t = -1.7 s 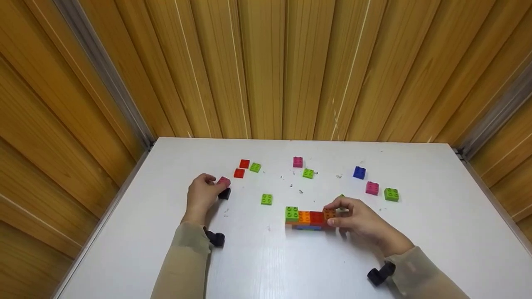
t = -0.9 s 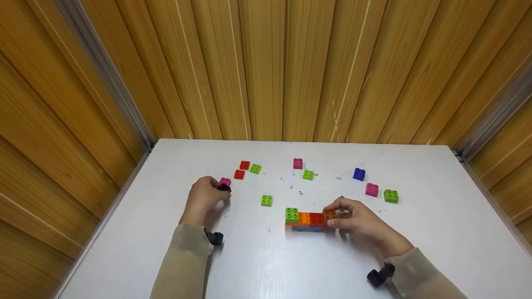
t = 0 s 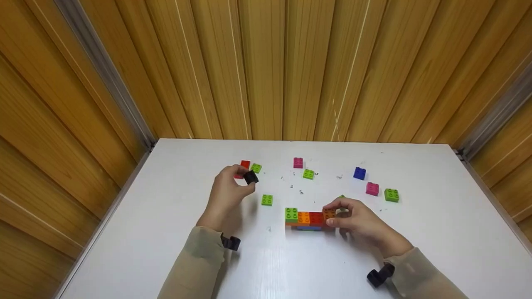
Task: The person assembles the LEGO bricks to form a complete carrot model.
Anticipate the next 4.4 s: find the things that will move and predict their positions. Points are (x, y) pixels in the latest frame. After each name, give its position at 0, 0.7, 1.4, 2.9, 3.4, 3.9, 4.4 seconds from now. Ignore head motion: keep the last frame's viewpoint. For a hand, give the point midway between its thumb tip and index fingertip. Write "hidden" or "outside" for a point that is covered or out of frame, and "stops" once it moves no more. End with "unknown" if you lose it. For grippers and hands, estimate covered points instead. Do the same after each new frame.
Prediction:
black LEGO brick: (251, 177) (277, 188) (300, 205) (303, 213) stops
left hand: (256, 182) (283, 193) (306, 210) (312, 220) stops
right hand: (329, 218) (329, 217) (329, 218) (329, 218) (343, 203) (403, 182) (398, 195)

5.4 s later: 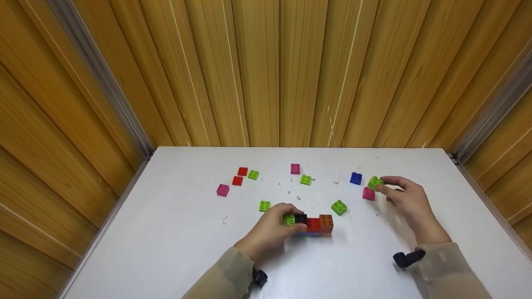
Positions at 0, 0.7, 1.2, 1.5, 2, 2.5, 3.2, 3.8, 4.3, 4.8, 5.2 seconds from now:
lime green LEGO brick: (375, 183) (342, 195) (325, 206) (316, 212) (314, 217) stops
left hand: (310, 225) (309, 224) (309, 224) (309, 224) (310, 224) (309, 224) (309, 224) (309, 224) (286, 197) (229, 183) (225, 190)
right hand: (382, 185) (350, 198) (331, 208) (323, 214) (321, 220) (320, 221) stops

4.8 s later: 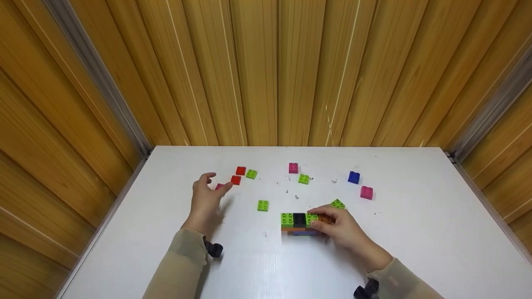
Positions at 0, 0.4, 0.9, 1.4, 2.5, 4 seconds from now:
pink LEGO brick: (219, 188) (219, 188) (222, 190) (228, 189) (270, 191) (294, 214)
left hand: (227, 182) (223, 190) (225, 192) (230, 190) (274, 194) (301, 217)

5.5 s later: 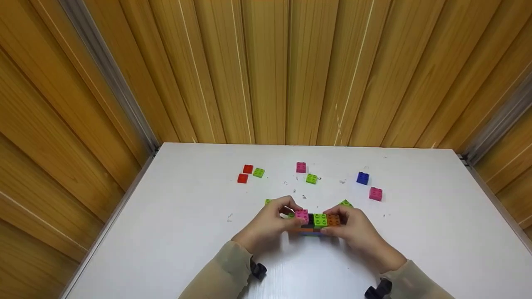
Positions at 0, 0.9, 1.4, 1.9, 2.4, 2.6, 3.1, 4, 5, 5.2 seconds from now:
pink LEGO brick: (376, 194) (376, 194) (376, 194) (376, 194) (375, 194) (375, 194) (369, 196) (339, 207) (327, 216) (328, 216)
right hand: (327, 226) (334, 215) (374, 193) (388, 192) (384, 195) (383, 196) (377, 199) (347, 211) (331, 217) (331, 216)

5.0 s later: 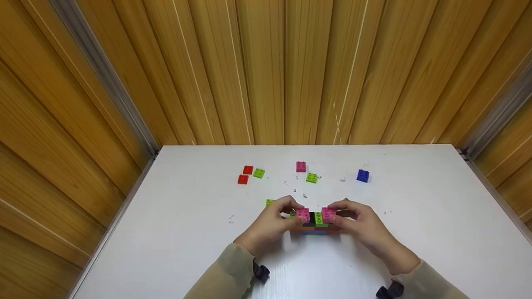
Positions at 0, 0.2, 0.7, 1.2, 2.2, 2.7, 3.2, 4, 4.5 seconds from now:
left hand: (309, 218) (308, 219) (309, 218) (309, 218) (310, 217) (309, 218) (300, 180) (301, 169) (304, 170)

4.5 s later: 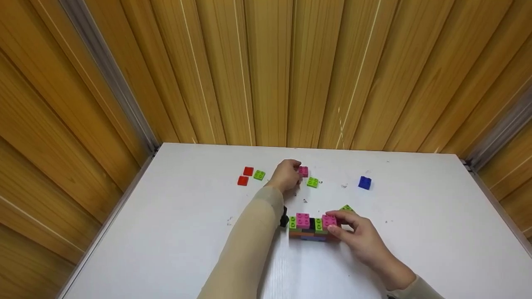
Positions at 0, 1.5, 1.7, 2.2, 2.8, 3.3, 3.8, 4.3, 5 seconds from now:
pink LEGO brick: (303, 171) (310, 187) (313, 198) (316, 210) (317, 220) stops
left hand: (305, 174) (312, 190) (315, 199) (318, 212) (320, 221) (319, 225) stops

